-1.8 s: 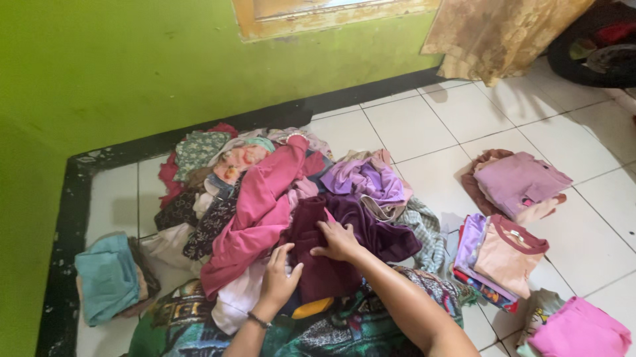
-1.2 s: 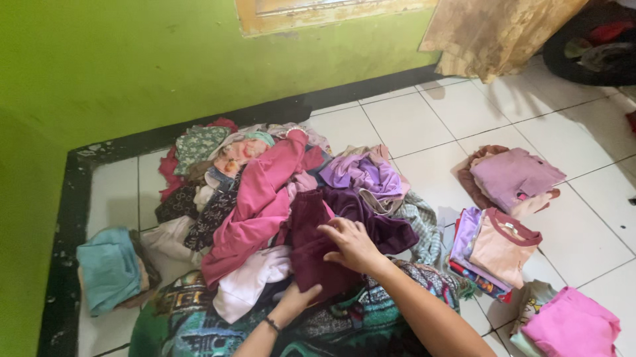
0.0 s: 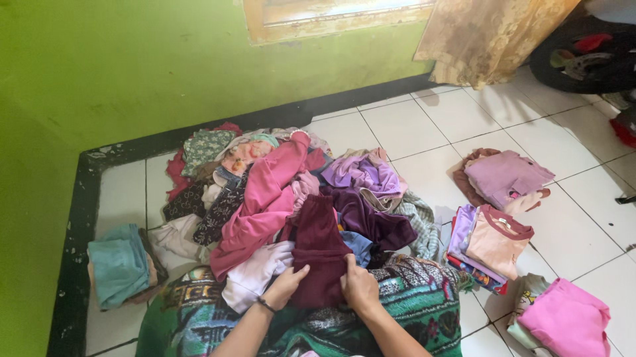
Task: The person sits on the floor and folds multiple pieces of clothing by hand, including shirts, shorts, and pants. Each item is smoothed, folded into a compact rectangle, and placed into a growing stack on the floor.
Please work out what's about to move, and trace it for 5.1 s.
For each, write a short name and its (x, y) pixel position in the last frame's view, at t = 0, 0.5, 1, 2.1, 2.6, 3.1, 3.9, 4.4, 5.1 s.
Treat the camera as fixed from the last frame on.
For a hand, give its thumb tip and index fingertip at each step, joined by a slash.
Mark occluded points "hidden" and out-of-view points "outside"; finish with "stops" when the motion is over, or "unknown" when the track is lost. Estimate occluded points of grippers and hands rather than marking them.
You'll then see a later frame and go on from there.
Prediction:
maroon pants: (319, 253) (321, 250) (315, 235) (223, 250) (105, 263) (112, 252) (118, 251) stops
light pink shirt: (304, 187) (304, 187) (304, 187) (304, 187) (304, 187) (304, 187) (304, 191) (349, 192) (332, 179)
left hand: (308, 266)/(314, 262) (292, 256)/(291, 250) (278, 249)/(280, 232) (206, 260)/(218, 247) (97, 265)/(106, 254) (107, 257)/(111, 250) (284, 205)/(266, 177) (345, 179)/(329, 148) (301, 143)/(297, 121)
right hand: (342, 272)/(348, 254) (318, 295)/(313, 280) (314, 215)/(320, 207) (273, 233)/(275, 221) (271, 271)/(269, 264) (277, 276)/(273, 267) (331, 176)/(326, 173) (386, 130)/(394, 133) (420, 131)/(421, 118)

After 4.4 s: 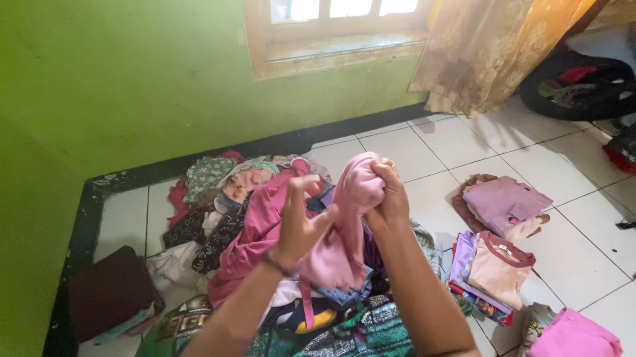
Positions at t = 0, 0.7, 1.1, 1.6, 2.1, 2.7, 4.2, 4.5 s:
light pink shirt: (345, 223) (328, 210) (353, 188) (374, 188) (384, 206) (313, 231) (366, 194) (360, 237)
left hand: (338, 213)/(321, 184) (295, 179)/(290, 158) (281, 188)/(274, 178) (277, 149)/(271, 153) (274, 165)/(280, 160) (313, 206)/(300, 210) (338, 181)/(329, 175) (322, 256)/(325, 245)
right hand: (375, 164)/(383, 167) (409, 162)/(409, 150) (458, 164)/(456, 166) (544, 166)/(526, 161) (491, 203)/(476, 204) (343, 194)/(337, 197) (444, 174)/(450, 175) (416, 257)/(417, 245)

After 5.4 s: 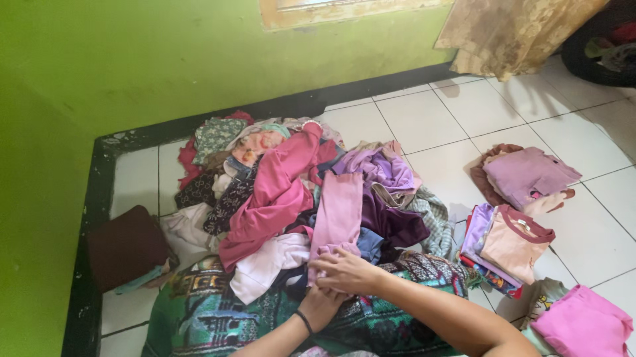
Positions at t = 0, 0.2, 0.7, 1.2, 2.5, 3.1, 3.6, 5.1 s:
light pink shirt: (337, 220) (339, 221) (333, 223) (334, 231) (350, 220) (376, 214) (537, 224) (537, 233)
left hand: (341, 303)/(351, 290) (339, 296)/(346, 285) (327, 295)/(327, 291) (313, 221)/(327, 230) (342, 239)/(343, 211) (350, 209)/(347, 196) (337, 229)/(337, 223) (335, 240)/(337, 240)
right hand: (334, 285)/(323, 279) (345, 276)/(333, 259) (329, 293)/(322, 266) (349, 218)/(344, 209) (347, 217)/(351, 199) (375, 224)/(371, 208) (538, 235)/(536, 227) (499, 229)/(530, 218)

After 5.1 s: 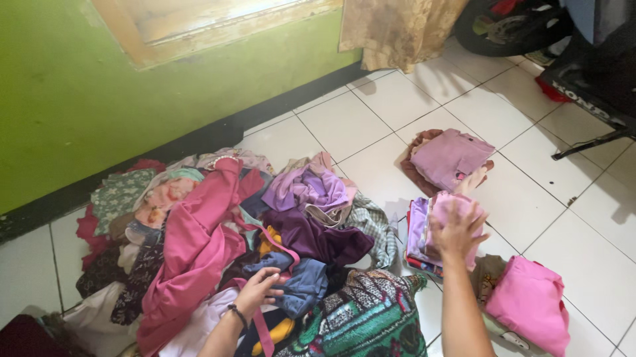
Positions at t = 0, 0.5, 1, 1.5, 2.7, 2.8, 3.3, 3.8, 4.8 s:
light pink shirt: (456, 224) (442, 234) stops
lilac pants: (305, 188) (305, 188) (305, 188) (295, 181) (239, 225) (225, 197) (232, 212) (226, 199) (303, 204)
left hand: (275, 276)/(279, 273) (265, 284)/(270, 280) (232, 281)/(236, 274) (259, 272)/(258, 260) (147, 175)/(129, 145) (145, 174)/(135, 149) (151, 202)/(141, 182) (186, 166)/(200, 153) (268, 247)/(284, 253)
right hand: (430, 217)/(453, 199) (387, 203)/(387, 188) (318, 217)/(320, 214) (308, 205)/(308, 196) (240, 138)/(246, 121) (232, 145)/(224, 116) (268, 159)/(271, 160) (190, 216)/(177, 151) (289, 177)/(301, 160)

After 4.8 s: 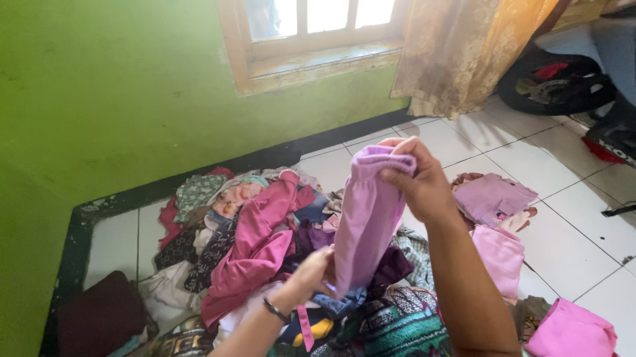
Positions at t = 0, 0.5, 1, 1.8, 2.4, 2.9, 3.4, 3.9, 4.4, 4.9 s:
lilac pants: (368, 213) (357, 224) (343, 267) (321, 246) (311, 237) (326, 240) (327, 235) (340, 226) (349, 241) (327, 267)
left hand: (332, 247)/(343, 256) (326, 219)/(331, 215) (300, 255)/(295, 254) (304, 252)/(307, 246) (295, 214)/(287, 194) (292, 216)/(289, 210) (304, 218)/(293, 199) (325, 253)/(321, 237) (348, 206)/(345, 198) (309, 285)/(314, 280)
right hand: (380, 174)/(391, 162) (403, 183)/(412, 155) (380, 295)/(366, 287) (337, 240)/(330, 237) (348, 220)/(340, 213) (362, 210)/(366, 213) (360, 200)/(360, 193) (356, 205)/(354, 198) (391, 210)/(362, 199) (354, 291)/(346, 285)

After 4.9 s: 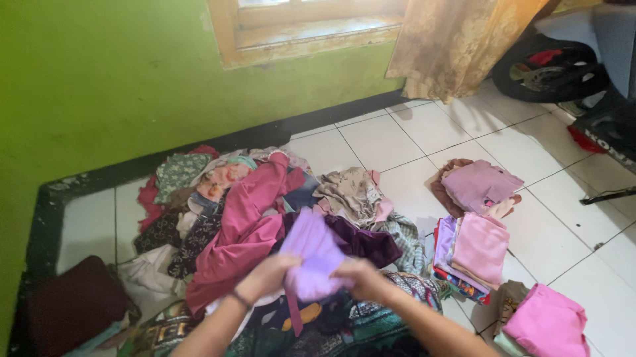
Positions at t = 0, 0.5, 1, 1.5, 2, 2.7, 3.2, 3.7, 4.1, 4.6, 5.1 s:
lilac pants: (314, 256) (307, 252) (299, 260) (250, 285) (65, 298) (28, 323) (67, 299) stops
beige patterned shorts: (349, 193) (349, 193) (349, 193) (349, 193) (349, 193) (349, 193) (349, 193) (346, 157) (304, 171) (278, 259) (284, 219)
left hand: (296, 272)/(301, 267) (291, 258)/(284, 258) (289, 271)/(290, 272) (244, 292)/(266, 273) (87, 307)/(104, 286) (50, 322)/(58, 307) (154, 303)/(160, 299) (244, 277)/(249, 272) (307, 238)/(302, 204) (287, 219)/(287, 215) (304, 205)/(304, 206)
right hand: (342, 278)/(333, 273) (318, 233)/(322, 234) (306, 243)/(320, 236) (268, 256)/(280, 246) (290, 226)/(289, 238) (286, 236)/(290, 239) (344, 202)/(360, 195) (353, 202)/(362, 196) (318, 197)/(311, 192) (331, 231)/(328, 217) (326, 201)/(329, 193)

